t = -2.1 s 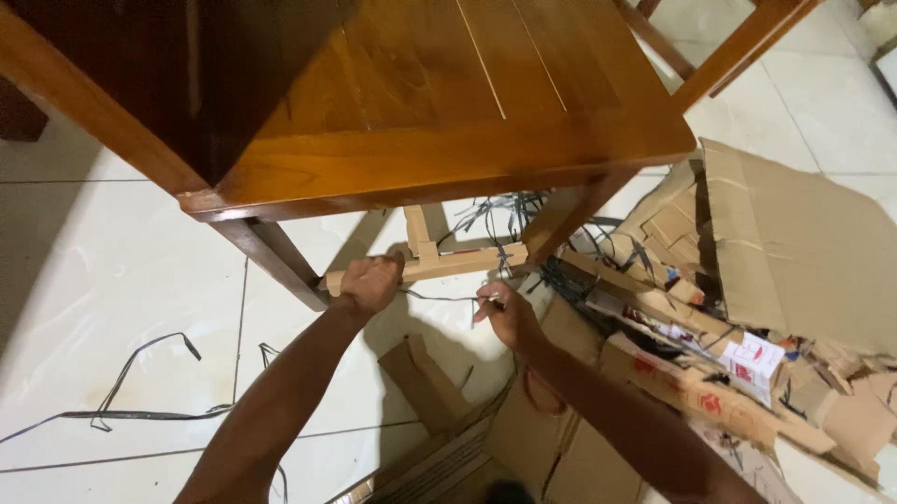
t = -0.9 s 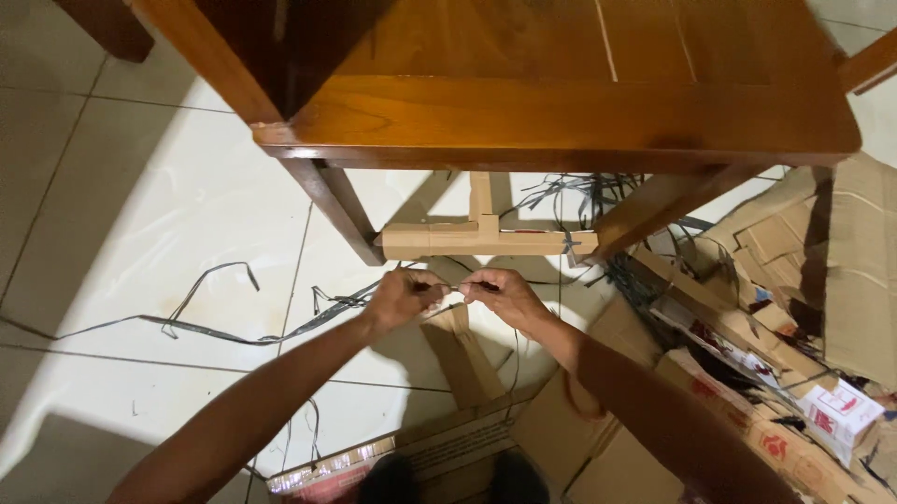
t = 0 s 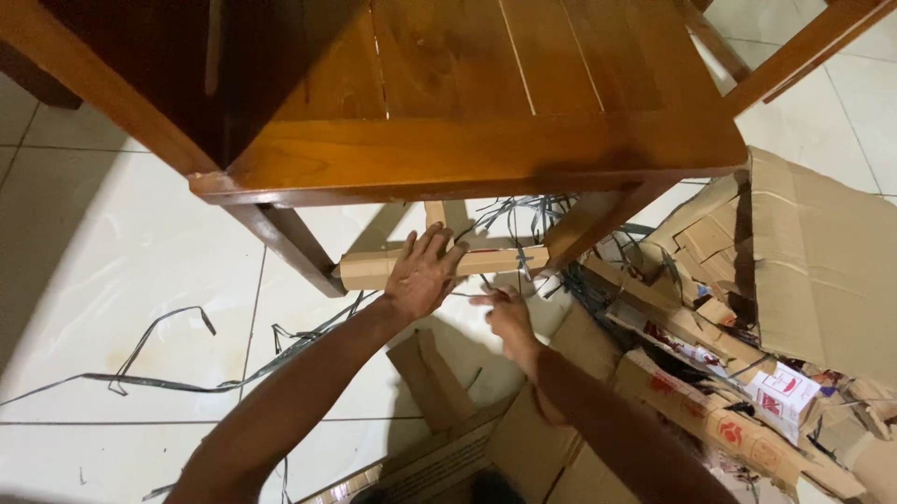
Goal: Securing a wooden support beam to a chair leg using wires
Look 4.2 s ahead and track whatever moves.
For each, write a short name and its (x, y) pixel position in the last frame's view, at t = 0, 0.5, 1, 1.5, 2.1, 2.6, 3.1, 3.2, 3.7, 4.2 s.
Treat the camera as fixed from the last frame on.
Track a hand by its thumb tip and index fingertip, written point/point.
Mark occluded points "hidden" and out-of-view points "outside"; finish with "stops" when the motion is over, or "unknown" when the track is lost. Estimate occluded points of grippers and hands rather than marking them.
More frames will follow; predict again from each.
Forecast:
black plastic tie string: (486, 284) (465, 297) (464, 303) (465, 293) (465, 234) (459, 241) (457, 241) (459, 242) (471, 247) (469, 253)
left hand: (454, 279)/(461, 249) (454, 284)/(447, 264) (463, 273)/(450, 261) (467, 259)/(459, 246) (470, 233)/(462, 247) (464, 243)/(452, 261) (474, 248)/(459, 267) (474, 259)/(462, 266) (467, 265)/(466, 259) (468, 253)/(456, 262)
right hand: (495, 293)/(488, 290) (466, 281)/(472, 280) (467, 287)/(473, 284) (468, 287)/(471, 282) (468, 275)/(461, 287) (469, 271)/(471, 276) (473, 237)/(475, 246) (470, 236)/(469, 243) (480, 233)/(478, 217) (474, 283)/(476, 269)

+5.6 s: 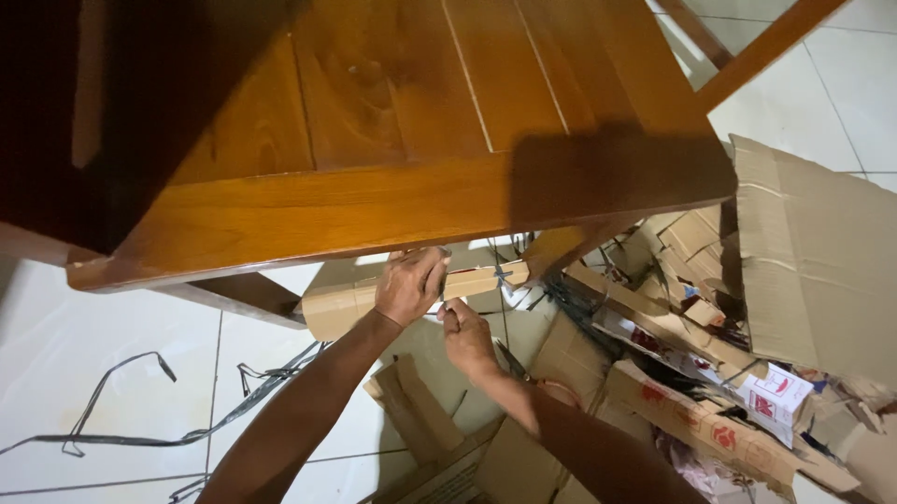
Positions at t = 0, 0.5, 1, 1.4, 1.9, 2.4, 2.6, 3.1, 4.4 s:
left hand: (446, 262)/(440, 274) (444, 298)/(433, 311) (445, 295)/(446, 301) (441, 301)/(439, 309) (430, 297)/(433, 296) (434, 292)/(434, 285) (432, 290)/(422, 285) (436, 296)/(438, 292) (437, 289)/(434, 293)
right hand: (450, 318)/(441, 321) (450, 306)/(445, 312) (458, 310)/(453, 309) (449, 305)/(451, 304) (448, 294)/(449, 293) (442, 302)/(440, 295) (440, 300)/(439, 297) (447, 297)/(442, 294) (449, 311)/(442, 299)

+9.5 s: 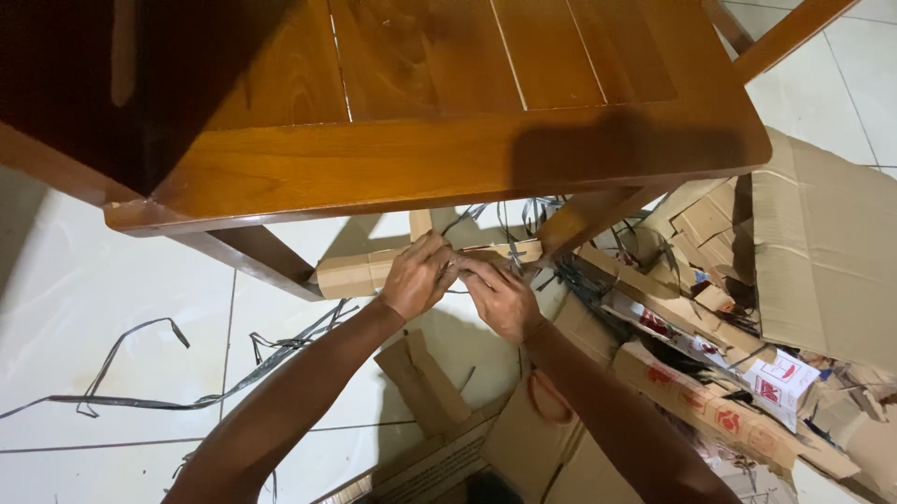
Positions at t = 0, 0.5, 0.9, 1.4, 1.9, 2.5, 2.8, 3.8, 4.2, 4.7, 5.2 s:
left hand: (455, 262)/(448, 266) (456, 264)/(453, 267) (453, 268)/(453, 269) (453, 270)/(451, 271) (455, 276)/(454, 273) (450, 272)/(446, 272) (448, 265)/(443, 266) (435, 272)/(420, 206) (416, 256)/(413, 248) (430, 271)/(426, 234) (452, 333)/(451, 326)
right hand: (463, 274)/(465, 277) (469, 274)/(463, 274) (467, 270)/(470, 268) (467, 273)/(460, 268) (469, 276)/(462, 277) (469, 278)/(467, 281) (469, 278)/(468, 283) (495, 305)/(497, 307) (547, 294)/(550, 272) (540, 291)/(537, 268) (528, 313)/(516, 309)

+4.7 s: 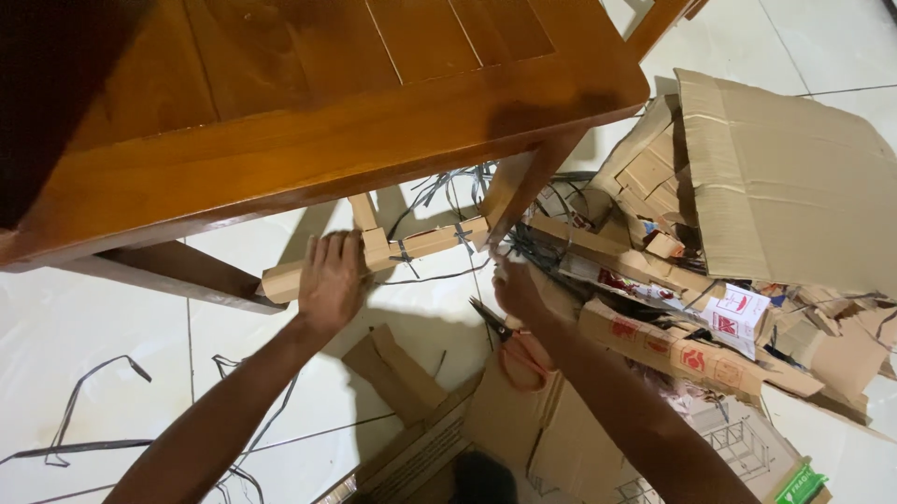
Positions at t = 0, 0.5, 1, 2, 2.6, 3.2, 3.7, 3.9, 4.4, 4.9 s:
black plastic tie string: hidden hidden hidden (539, 226) (492, 291) (414, 328) (367, 328) (371, 315) (384, 310) (356, 304)
left hand: (371, 279)/(358, 244) (399, 339)/(399, 331) (443, 343)/(447, 354) (442, 328)/(444, 307) (471, 303)/(474, 288) (388, 319)/(391, 353) (351, 323)/(339, 295) (337, 299)/(324, 259) (346, 281)/(330, 264) (350, 285)/(331, 276)
right hand: (493, 281)/(488, 259) (478, 306)/(468, 304) (449, 365)/(445, 372) (555, 246)/(561, 250) (514, 283)/(516, 268) (431, 356)/(431, 351) (385, 332)/(379, 342) (390, 329)/(386, 338) (383, 317)/(384, 316) (351, 294)/(351, 301)

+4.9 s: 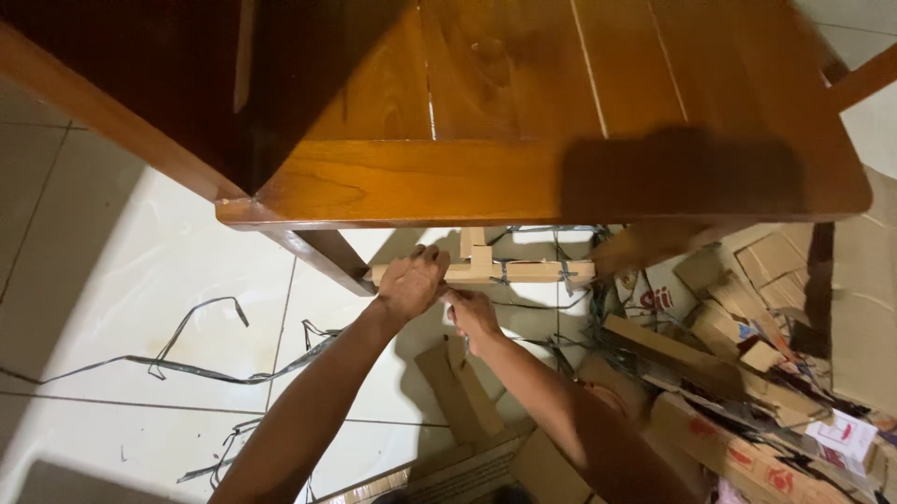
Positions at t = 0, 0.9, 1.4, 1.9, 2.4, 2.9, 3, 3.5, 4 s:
black plastic tie string: (450, 302) (433, 324) (434, 328) (437, 308) (445, 286) (447, 282) (447, 286) (443, 259) (453, 281)
left hand: (451, 284)/(436, 270) (420, 313)/(409, 307) (403, 245)/(404, 262) (405, 251)/(404, 259) (434, 257)/(428, 248) (440, 250)/(432, 257) stops
right hand: (448, 292)/(445, 298) (445, 252)/(453, 279) (441, 252)/(447, 280) (443, 253)/(449, 274) (443, 258)/(445, 272) (442, 255)/(445, 269) (444, 258)/(446, 268) (456, 295)/(451, 290) (461, 292)/(457, 283)

